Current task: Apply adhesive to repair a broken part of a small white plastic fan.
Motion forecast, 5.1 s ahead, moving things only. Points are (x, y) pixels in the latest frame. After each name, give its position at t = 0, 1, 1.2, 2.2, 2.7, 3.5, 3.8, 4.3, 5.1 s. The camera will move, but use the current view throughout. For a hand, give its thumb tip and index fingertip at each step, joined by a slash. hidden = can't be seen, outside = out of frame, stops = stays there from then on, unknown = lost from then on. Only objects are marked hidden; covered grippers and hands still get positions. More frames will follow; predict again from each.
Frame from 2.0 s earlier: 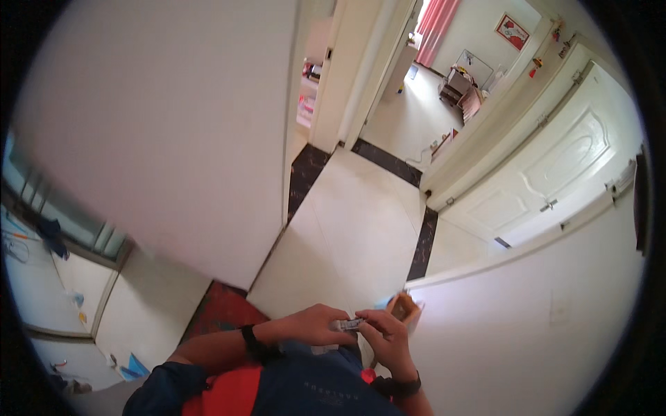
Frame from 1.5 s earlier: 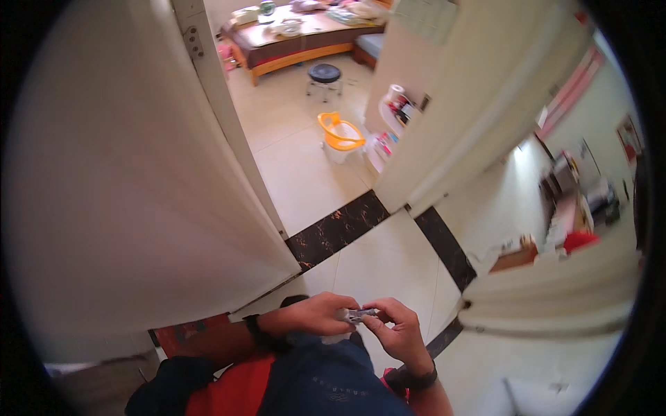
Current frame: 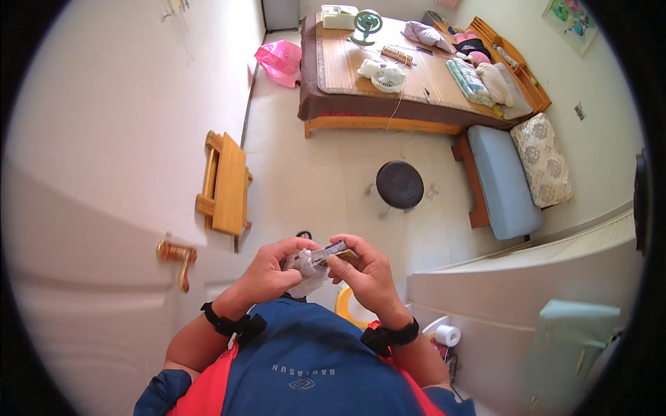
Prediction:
blue and silver adhesive tube marked A: (331, 250) (394, 74) (399, 65) (408, 68) (404, 96) (418, 115) (422, 115) (424, 102) (436, 99)
yellow and silver adhesive tube marked B: (341, 256) (393, 67) (397, 55) (411, 59) (404, 88) (418, 112) (423, 112) (426, 100) (434, 97)
crumpled clear plastic bag: (305, 275) (393, 64) (396, 51) (413, 50) (402, 83) (413, 119) (418, 114) (416, 101) (422, 93)
left hand: (295, 276)/(317, 252) (385, 81)/(393, 80) (392, 69)/(399, 69) (409, 68)/(408, 69) (404, 97)/(404, 99) (414, 122)/(416, 122) (416, 120)/(418, 120) (412, 106)/(414, 106) (415, 97)/(416, 98)
right hand: (330, 261)/(331, 240) (429, 105)/(428, 106) (432, 91)/(431, 93) (428, 95)/(426, 100) (418, 119)/(416, 122) (419, 116)/(419, 111) (424, 115)/(422, 113) (431, 103)/(432, 101) (438, 101)/(440, 100)

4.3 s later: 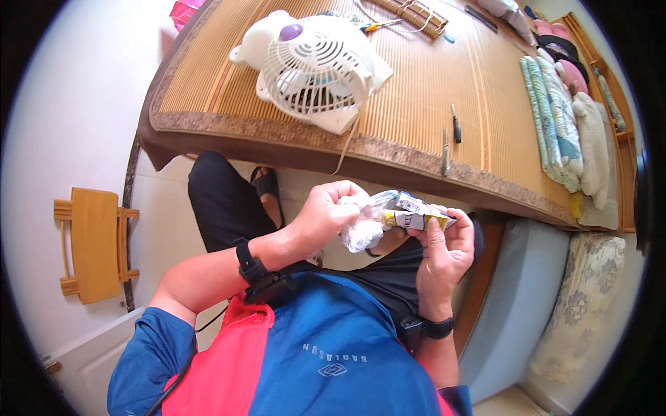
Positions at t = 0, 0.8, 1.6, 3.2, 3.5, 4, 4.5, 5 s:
blue and silver adhesive tube marked A: (414, 204) (467, 183) (469, 163) (433, 172) (427, 171) (430, 196) (427, 187) (427, 172)
yellow and silver adhesive tube marked B: (414, 220) (455, 188) (464, 170) (440, 142) stops
crumpled clear plastic bag: (363, 225) (416, 176) (432, 140) (462, 111) stops
small blue tube cap: hidden (455, 165) (467, 148) (413, 151) (396, 155) (395, 187) hidden hidden
left hand: (358, 212)/(368, 208) (393, 168)/(395, 171) (411, 155)/(406, 122) (420, 164)/(422, 162) (413, 170)/(416, 158) (390, 199)/(394, 180) (398, 191)/(389, 187) (395, 171)/(389, 166)
right hand: (434, 221)/(445, 208) (470, 195)/(477, 191) (474, 186)/(480, 184) (425, 188)/(440, 183) (436, 186)/(437, 163) (432, 190)/(424, 189) (414, 180)/(406, 182) (415, 166)/(406, 167)

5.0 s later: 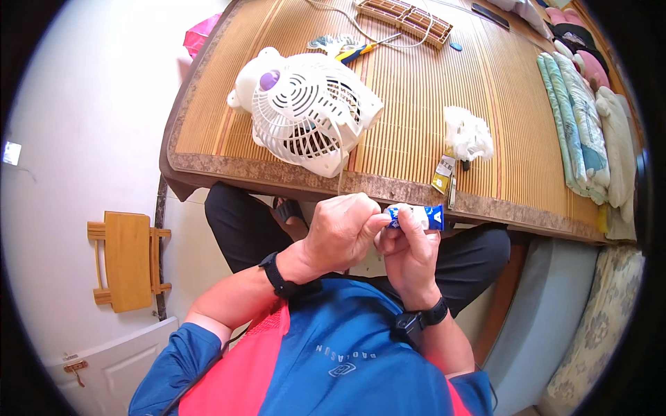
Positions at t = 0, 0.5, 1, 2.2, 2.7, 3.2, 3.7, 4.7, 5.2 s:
blue and silver adhesive tube marked A: (416, 217) (418, 216) (427, 217) (453, 214) (464, 191) (510, 235) (527, 255) (509, 258) (501, 270)
small blue tube cap: hidden hidden (393, 216) (337, 195) (345, 216) (423, 184) (389, 230) (354, 255) hidden
left hand: (380, 218)/(375, 213) (382, 221)/(377, 214) (397, 219)/(391, 219) (335, 196)/(339, 178) (344, 221)/(348, 204) (420, 189)/(427, 176) (389, 236)/(394, 228) (354, 258)/(355, 257) (356, 268)/(355, 268)
right hand: (404, 210)/(395, 211) (411, 207)/(402, 212) (419, 208)/(411, 215) (464, 204)/(445, 217) (471, 185)/(458, 196) (518, 231)/(507, 235) (537, 254)/(528, 252) (521, 259)/(508, 248) (517, 271)/(505, 263)

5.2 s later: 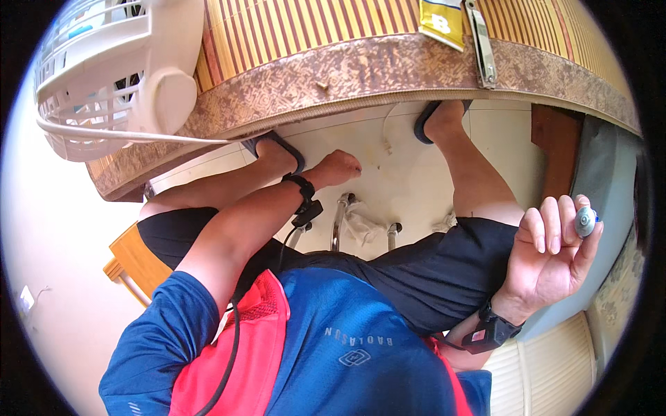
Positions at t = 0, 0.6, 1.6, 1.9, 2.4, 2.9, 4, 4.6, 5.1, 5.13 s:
blue and silver adhesive tube marked A: (587, 220) (567, 193) (586, 221) (564, 221) (520, 210) (519, 194) hidden hidden hidden hidden
white cloth rag: (363, 225) (363, 225) (366, 217) (368, 217) (369, 201) (366, 197) outside outside outside outside
left hand: (362, 172)/(362, 172) (333, 216)/(343, 204) (346, 191)/(345, 190) (340, 196)/(340, 195) (340, 205)/(339, 205) (349, 194)/(349, 192) unknown
right hand: (610, 232)/(595, 210) (583, 194)/(563, 170) (600, 234)/(585, 206) (579, 231)/(564, 214) (542, 217)/(521, 201) (549, 205)/(529, 197) unknown

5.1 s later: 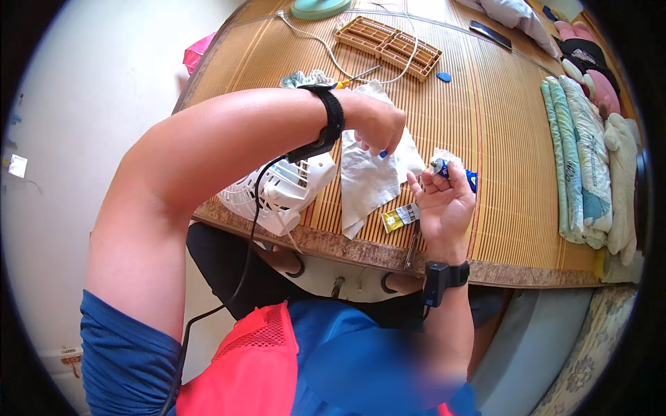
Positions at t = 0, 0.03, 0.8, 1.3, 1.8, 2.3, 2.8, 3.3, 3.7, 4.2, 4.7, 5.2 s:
blue and silver adhesive tube marked A: (454, 173) (454, 173) (410, 168) (354, 183) (333, 187) (332, 187) (334, 189) (336, 189) stops
left hand: (373, 147)/(384, 153) (372, 146)/(384, 154) (268, 199)/(239, 123) (290, 210)/(260, 150) (290, 208)/(255, 157) (298, 206)/(255, 161) stops
right hand: (455, 167)/(446, 167) (454, 167)/(445, 167) (410, 163)/(397, 172) (342, 180)/(336, 174) (310, 195)/(316, 184) (307, 199)/(316, 182) (307, 201)/(317, 185) (309, 202)/(319, 187) (309, 201)/(320, 187) stops

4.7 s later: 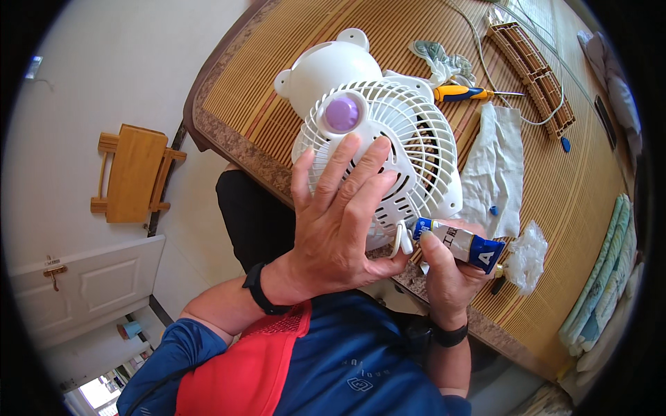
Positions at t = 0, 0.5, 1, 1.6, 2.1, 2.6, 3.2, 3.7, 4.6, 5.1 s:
blue and silver adhesive tube marked A: (458, 243) (457, 247) (453, 246) (448, 247) (445, 245) (446, 243) (444, 237) (448, 235) stops
left hand: (402, 235)/(386, 175) (404, 235)/(382, 174) (400, 234)/(383, 173) (398, 234)/(386, 174) (396, 234)/(382, 176) (390, 233)/(381, 177) (384, 229)/(384, 177) (397, 234)/(381, 174) stops
right hand: (423, 239)/(440, 226) (419, 242)/(440, 229) (416, 240)/(435, 229) (417, 242)/(432, 232) (414, 241)/(431, 231) (416, 240)/(430, 231) (417, 239)/(426, 227) (421, 237)/(429, 214) (420, 232)/(431, 224) (420, 235)/(426, 215)

